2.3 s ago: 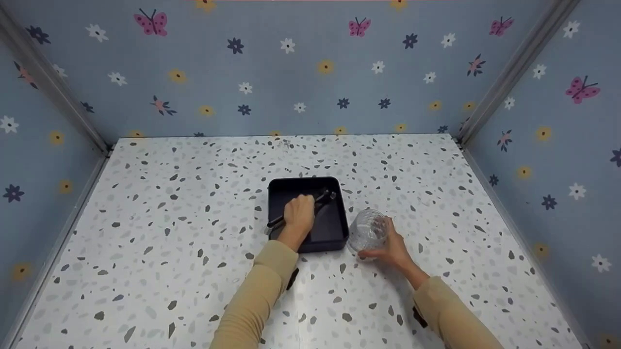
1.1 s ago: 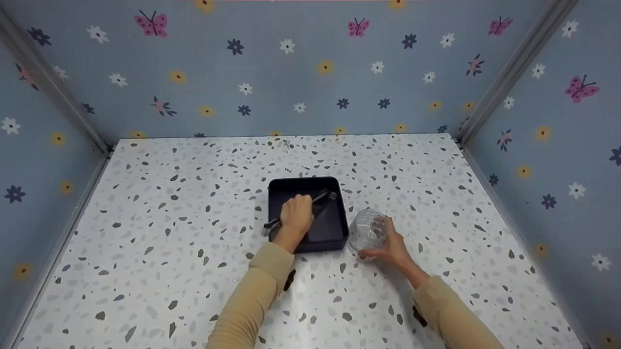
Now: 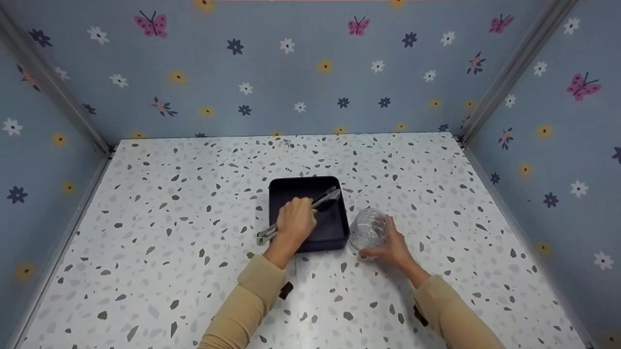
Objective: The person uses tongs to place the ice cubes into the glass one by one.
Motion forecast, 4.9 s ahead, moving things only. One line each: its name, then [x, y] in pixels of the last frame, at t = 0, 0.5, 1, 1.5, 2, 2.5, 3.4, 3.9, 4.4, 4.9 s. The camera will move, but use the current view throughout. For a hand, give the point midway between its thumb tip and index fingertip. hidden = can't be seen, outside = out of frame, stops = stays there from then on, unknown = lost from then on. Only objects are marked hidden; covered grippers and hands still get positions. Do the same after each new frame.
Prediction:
metal tongs: [299, 213] [305, 216] [313, 222] [322, 226] [326, 228] [326, 227] [312, 226] [307, 225] [302, 222] [300, 220]
left hand: [305, 204] [314, 206] [323, 209] [333, 215] [337, 216] [337, 215] [321, 211] [313, 211] [309, 206] [306, 209]

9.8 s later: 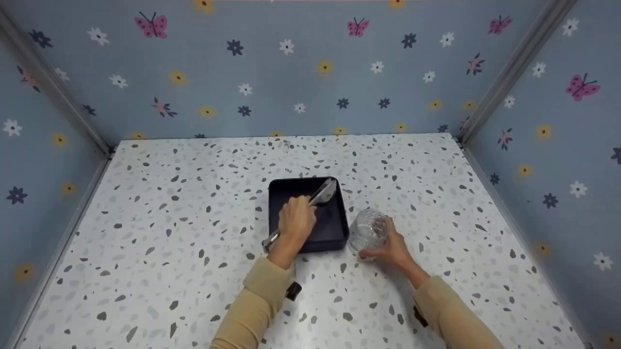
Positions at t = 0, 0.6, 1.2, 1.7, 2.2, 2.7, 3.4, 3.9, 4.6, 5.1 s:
metal tongs: [299, 213] [307, 219] [317, 224] [324, 226] [326, 226] [320, 222] [290, 221] [257, 227] [223, 242] [217, 250]
left hand: [306, 200] [317, 206] [328, 211] [336, 214] [337, 214] [330, 207] [297, 205] [264, 208] [226, 222] [216, 233]

